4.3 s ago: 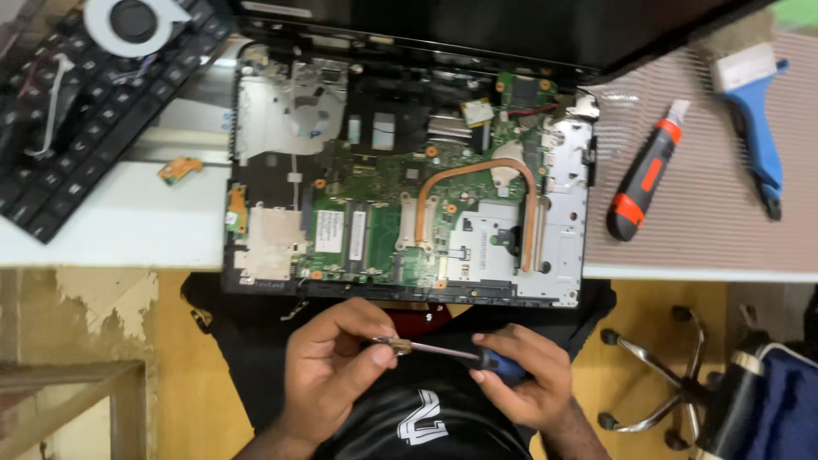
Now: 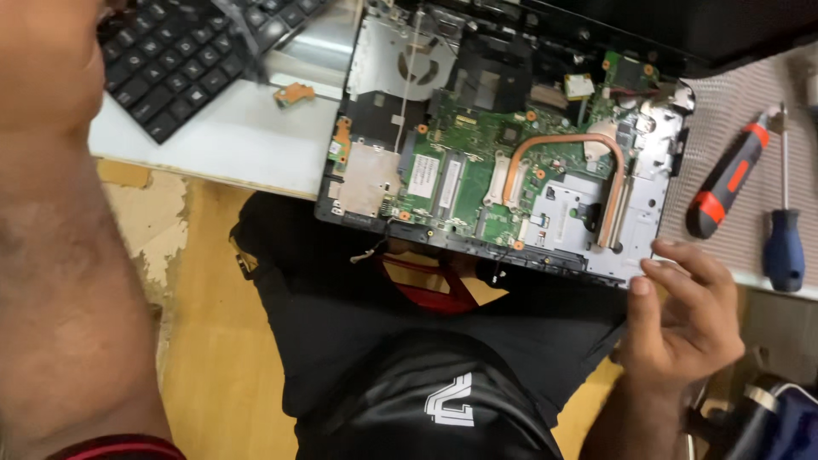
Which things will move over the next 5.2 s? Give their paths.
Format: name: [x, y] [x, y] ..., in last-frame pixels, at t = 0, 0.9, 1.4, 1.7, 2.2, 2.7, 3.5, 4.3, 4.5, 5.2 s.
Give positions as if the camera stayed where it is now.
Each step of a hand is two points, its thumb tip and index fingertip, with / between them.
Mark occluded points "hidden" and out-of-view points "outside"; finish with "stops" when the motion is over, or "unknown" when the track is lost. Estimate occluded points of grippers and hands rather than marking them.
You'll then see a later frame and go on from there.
rectangular black laptop speaker: hidden [336, 116] [340, 116] [331, 122] [316, 131] [291, 136] hidden [238, 140] stops
angular black laptop speaker with round cone and wires: hidden [304, 63] [300, 74] [298, 80] [294, 91] [293, 95] [307, 86] [311, 145] [308, 145] [308, 129]
left hand: outside/[152, 23] [307, 56]/[295, 57] [329, 81]/[319, 83] [337, 104]/[332, 106] [258, 85]/[237, 79] [250, 95]/[242, 101] [363, 164]/[377, 151] [342, 105]/[335, 78] [335, 102]/[344, 78] [329, 146]/[330, 141]
right hand: [640, 273]/[647, 266] [593, 267]/[597, 264] [577, 263]/[587, 259] [576, 262]/[585, 257] [577, 261]/[584, 256] [578, 262]/[584, 257] [558, 265]/[566, 260] [332, 120]/[329, 100] [335, 125]/[339, 106] [352, 146]/[349, 142]

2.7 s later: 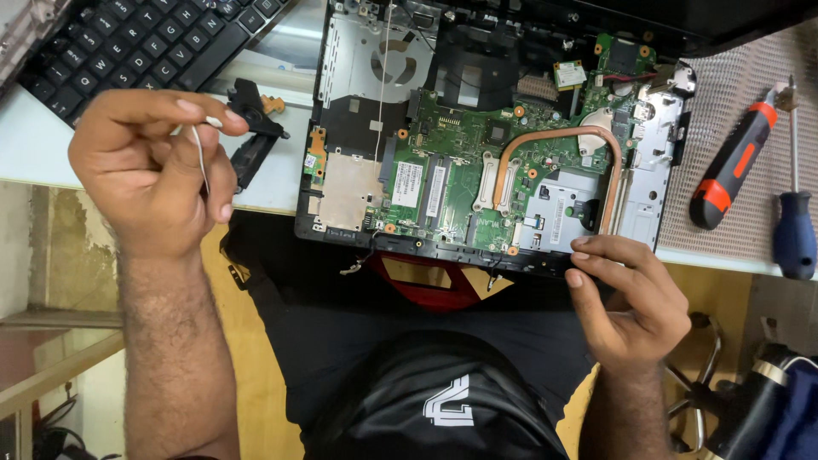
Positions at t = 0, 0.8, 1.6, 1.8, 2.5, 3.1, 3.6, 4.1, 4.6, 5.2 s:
rectangular black laptop speaker: [249, 160] hidden [190, 171] stops
angular black laptop speaker with round cone and wires: [253, 110] [266, 101] [273, 169] [270, 168] [270, 149] [270, 134] stops
left hand: [202, 117]/[195, 124] [336, 180]/[349, 166] [302, 122]/[289, 94] [294, 120]/[300, 93] [294, 166]/[297, 159] [358, 209]/[357, 194] [362, 218]/[363, 202] [362, 225]/[366, 210] [368, 226]/[359, 210] [372, 233]/[368, 199]
right hand: [573, 267]/[580, 261] [551, 275]/[559, 269] [289, 143]/[284, 121] [296, 146]/[298, 124] [318, 165]/[316, 159] [385, 211]/[394, 209] [384, 218]/[383, 206] [390, 222]/[386, 206] [386, 224]/[387, 213] [388, 208]/[382, 192]

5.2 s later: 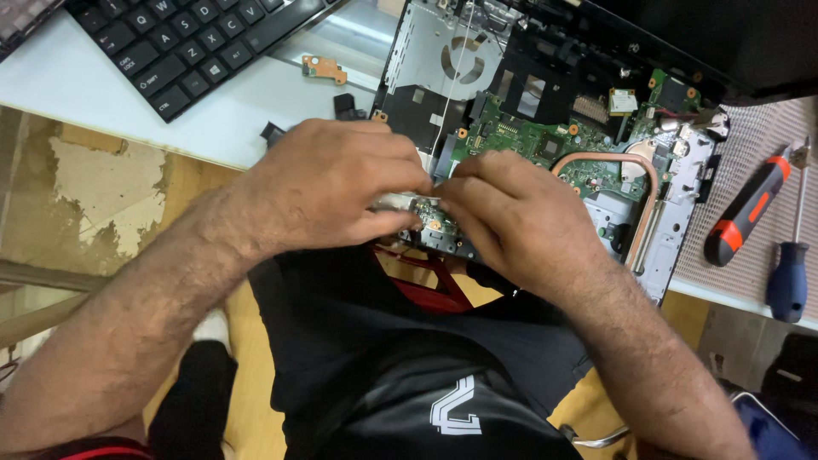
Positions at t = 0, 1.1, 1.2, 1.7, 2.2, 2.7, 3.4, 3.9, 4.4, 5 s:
rectangular black laptop speaker: [274, 134] hidden hidden [344, 132] [275, 81] [304, 101] [298, 110] stops
angular black laptop speaker with round cone and wires: [348, 109] [405, 132] [407, 121] [431, 159] [407, 173] [391, 185] [379, 195] [381, 203] [381, 204] [377, 196]
left hand: [416, 224]/[418, 190] [416, 116]/[417, 76] [409, 146]/[411, 74] [329, 151]/[341, 103] [271, 113]/[266, 61] [296, 123]/[279, 59] [346, 215]/[334, 189] [354, 213]/[346, 203] [357, 212]/[351, 205] [341, 195]/[344, 175]
right hand: [444, 201]/[440, 185] [402, 152]/[405, 154] [410, 145]/[407, 146] [439, 139]/[419, 121] [427, 172]/[410, 147] [417, 197]/[406, 165] [402, 206]/[397, 180] [403, 210]/[395, 186] [393, 242]/[384, 197] [393, 206]/[389, 183]

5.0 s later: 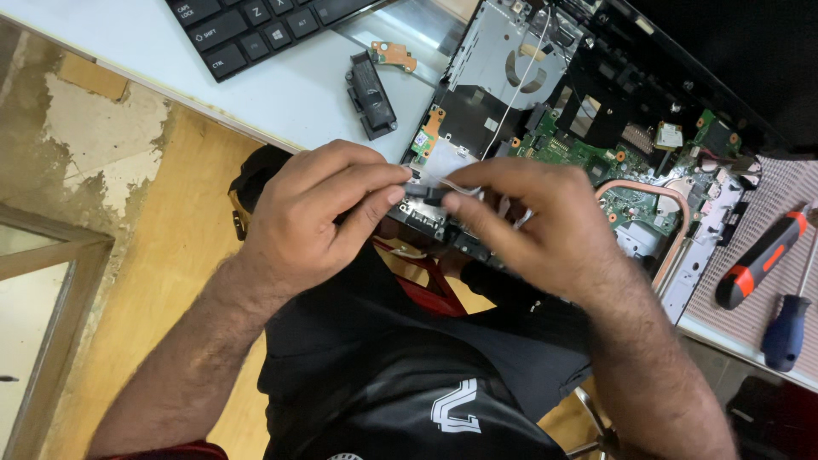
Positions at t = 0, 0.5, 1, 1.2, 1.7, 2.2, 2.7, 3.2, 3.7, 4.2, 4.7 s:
rectangular black laptop speaker: [371, 96] [371, 96] [371, 96] [371, 96] [371, 96] [371, 96] [371, 96] [371, 96] [371, 96] [369, 98] [406, 184]
angular black laptop speaker with round cone and wires: [426, 194] [429, 201] [428, 203] [427, 206] [427, 204] [425, 205] [427, 206] [424, 212] [440, 190] [471, 132] [468, 113]
left hand: [397, 189]/[403, 169] [394, 193]/[406, 172] [394, 192]/[415, 169] [393, 194]/[413, 169] [391, 195]/[414, 168] [388, 185]/[416, 163] [393, 192]/[407, 178] [392, 194]/[407, 172] [331, 152]/[371, 110] [349, 107]/[378, 59] [404, 192]/[400, 183]
right hand: [447, 208]/[443, 183] [451, 189]/[454, 179] [445, 186]/[452, 176] [441, 197]/[449, 172] [446, 221]/[448, 187] [441, 230]/[444, 192] [436, 234]/[433, 190] [434, 238]/[430, 191] [458, 219]/[450, 175] [485, 166]/[475, 106] [481, 141]/[474, 105]

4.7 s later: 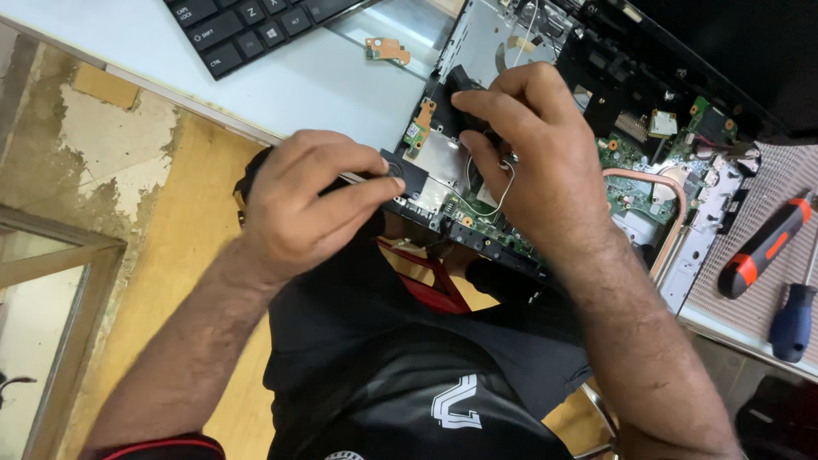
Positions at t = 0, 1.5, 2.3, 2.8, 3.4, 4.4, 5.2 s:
rectangular black laptop speaker: [399, 174] [424, 187] [423, 186] [412, 153] [441, 151] [407, 137] [339, 73]
angular black laptop speaker with round cone and wires: [460, 105] [460, 117] [462, 114] [462, 114] [473, 112] [422, 106] [324, 30]
left hand: [398, 182]/[393, 173] [396, 175]/[415, 165] [395, 169]/[409, 160] [374, 127]/[389, 124] [432, 114]/[459, 81] [398, 102]/[412, 80] [309, 61]/[290, 27]
right hand: [472, 132]/[464, 96] [494, 178]/[489, 102] [464, 233]/[463, 200] [505, 234]/[511, 180] [641, 310]/[667, 283] [706, 292]/[719, 286] [713, 276]/[707, 272]

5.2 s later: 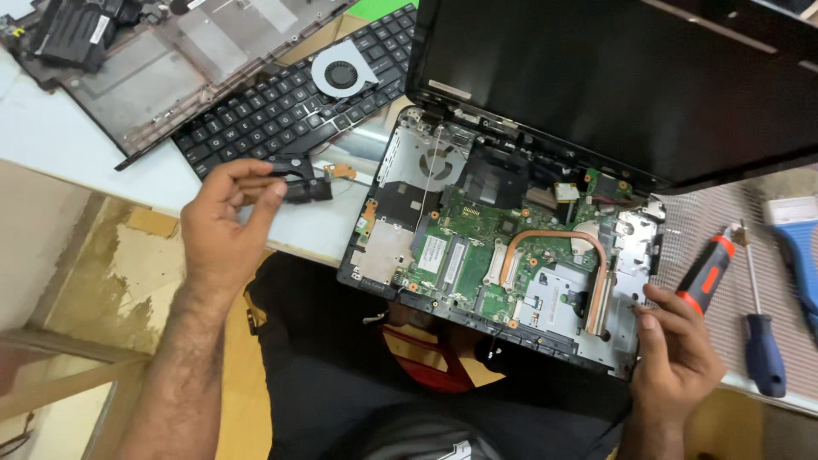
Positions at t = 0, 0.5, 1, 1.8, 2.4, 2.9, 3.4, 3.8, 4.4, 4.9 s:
angular black laptop speaker with round cone and wires: [289, 167] [285, 165] [307, 168] stops
left hand: [280, 188]/[266, 169] [273, 176]/[263, 165] [379, 293]/[366, 257] [419, 297]/[406, 264] [388, 281]/[406, 263] [394, 267]/[401, 267] [399, 277]/[393, 271] stops
right hand: [647, 313]/[642, 311] [645, 313]/[641, 312] [651, 320]/[643, 318] [607, 325]/[621, 317] stops

